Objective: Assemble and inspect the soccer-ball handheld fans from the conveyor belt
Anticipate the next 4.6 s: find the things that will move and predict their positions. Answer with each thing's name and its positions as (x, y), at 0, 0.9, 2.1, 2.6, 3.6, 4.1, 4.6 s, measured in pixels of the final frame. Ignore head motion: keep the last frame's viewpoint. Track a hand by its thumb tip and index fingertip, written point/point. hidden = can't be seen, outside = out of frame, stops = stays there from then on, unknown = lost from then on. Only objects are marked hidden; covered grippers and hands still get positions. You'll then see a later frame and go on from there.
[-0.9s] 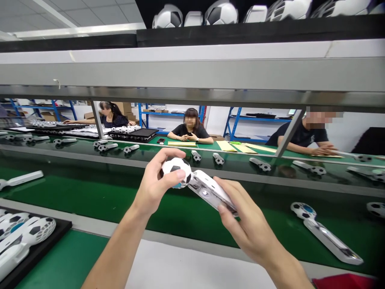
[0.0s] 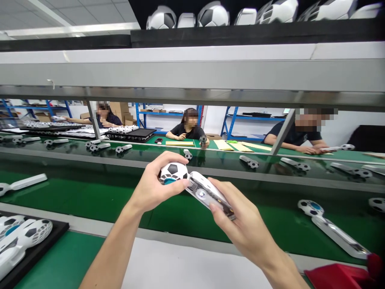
soccer-ball handheld fan: (197, 186) (199, 201) (201, 206) (201, 206) (202, 206) (264, 204) (290, 213)
left hand: (191, 182)/(188, 166) (187, 183)/(177, 185) (196, 180)/(195, 197) (195, 178)/(196, 196) (202, 184)/(201, 205) (185, 165)/(175, 169) (182, 161)/(175, 165)
right hand: (213, 202)/(204, 183) (213, 211)/(202, 192) (210, 219)/(200, 204) (210, 219)/(199, 203) (213, 220)/(203, 210) (235, 188)/(234, 190) (260, 183)/(263, 179)

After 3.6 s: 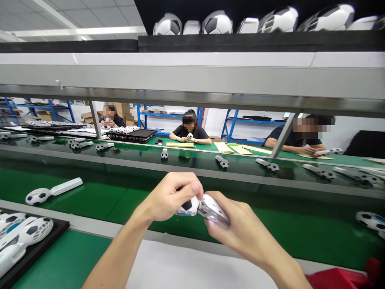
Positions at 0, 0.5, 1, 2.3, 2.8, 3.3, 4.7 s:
soccer-ball handheld fan: (203, 207) (264, 207) (290, 216) (241, 212) stops
soccer-ball handheld fan: (54, 191) (54, 191) (54, 191) (54, 191) (54, 191) hidden (224, 218)
left hand: (204, 185)/(202, 205) (188, 166)/(178, 169) (185, 162)/(178, 166) (177, 162)/(178, 164) (157, 171)/(156, 174) unknown
right hand: (214, 221)/(204, 211) (236, 190)/(235, 192) (262, 186)/(264, 182) (229, 190)/(233, 185) (245, 178)/(242, 172) (257, 178)/(253, 171) (224, 216)/(208, 197)

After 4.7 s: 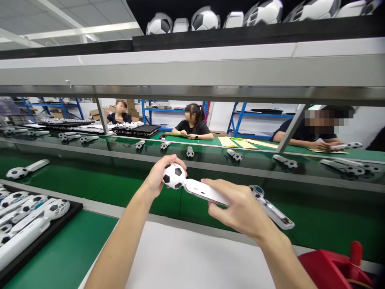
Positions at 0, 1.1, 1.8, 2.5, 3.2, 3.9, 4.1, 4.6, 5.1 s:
soccer-ball handheld fan: (194, 185) (197, 184) (191, 184) (189, 184) (216, 196) (203, 214) (199, 219) (177, 189) (177, 190)
left hand: (177, 155)/(184, 169) (195, 167)/(186, 151) (192, 166)/(183, 150) (193, 169)/(183, 147) (196, 164)/(198, 153) (203, 166)/(202, 166) (216, 181)/(211, 179) (187, 153)/(184, 155) (191, 154)/(186, 153)
right hand: (214, 199)/(200, 183) (206, 206)/(193, 182) (199, 200)/(189, 177) (197, 199)/(190, 176) (205, 192)/(209, 193) unknown

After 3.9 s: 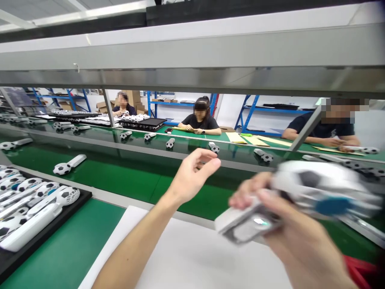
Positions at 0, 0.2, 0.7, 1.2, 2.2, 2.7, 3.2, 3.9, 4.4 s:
soccer-ball handheld fan: (223, 212) (219, 217) (196, 184) (197, 185) (194, 186) (195, 189) (195, 190) (200, 190) (202, 191)
left hand: (219, 160)/(217, 160) (234, 177)/(225, 174) (201, 146)/(196, 148) (208, 146)/(199, 146) (194, 142)/(202, 146) (183, 139)/(211, 152) (185, 139)/(212, 153) (202, 144)/(208, 146) (206, 147)/(211, 148)

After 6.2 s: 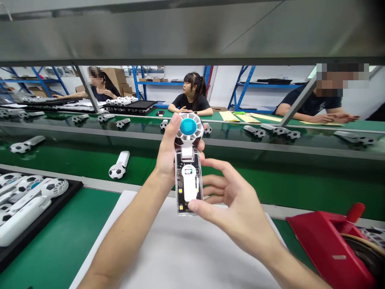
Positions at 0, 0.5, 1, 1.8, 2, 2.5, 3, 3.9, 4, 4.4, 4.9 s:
soccer-ball handheld fan: (188, 164) (174, 152) (183, 152) (182, 154) (182, 154) (181, 153) (181, 150) (178, 147) (181, 149) (186, 150) (187, 151)
left hand: (177, 110)/(197, 114) (161, 107)/(165, 93) (208, 137)/(176, 102) (206, 134)/(175, 101) (201, 132)/(174, 99) (178, 116)/(172, 90) (165, 111)/(168, 92) (206, 150)/(178, 102) (211, 157)/(181, 103) (227, 174)/(188, 108) unknown
right hand: (189, 199)/(197, 163) (202, 193)/(198, 185) (208, 186)/(203, 193) (208, 186)/(208, 195) (209, 187)/(209, 195) (210, 189)/(210, 197) (216, 177)/(222, 186) (207, 184)/(202, 185) (207, 183)/(204, 188) (210, 186)/(211, 196) (213, 188)/(213, 198)

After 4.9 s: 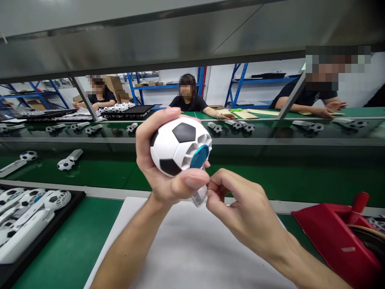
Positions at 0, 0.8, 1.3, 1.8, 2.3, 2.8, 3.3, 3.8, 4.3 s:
soccer-ball handheld fan: (183, 156) (176, 156) (182, 155) (185, 157) (183, 157) (179, 167) (193, 159) stops
left hand: (213, 183)/(187, 116) (184, 153)/(161, 100) (204, 158)/(183, 112) (208, 163)/(185, 114) (192, 154)/(173, 110) (149, 117)/(187, 120) (162, 121)/(221, 134) (170, 114)/(222, 138) (207, 127)/(214, 139)
right hand: (213, 190)/(214, 200) (213, 188)/(209, 194) (211, 188)/(209, 196) (214, 190)/(215, 199) (215, 191)/(216, 201) (192, 221)/(197, 178) (213, 201)/(201, 171) (217, 198)/(203, 171) (217, 199)/(205, 171)

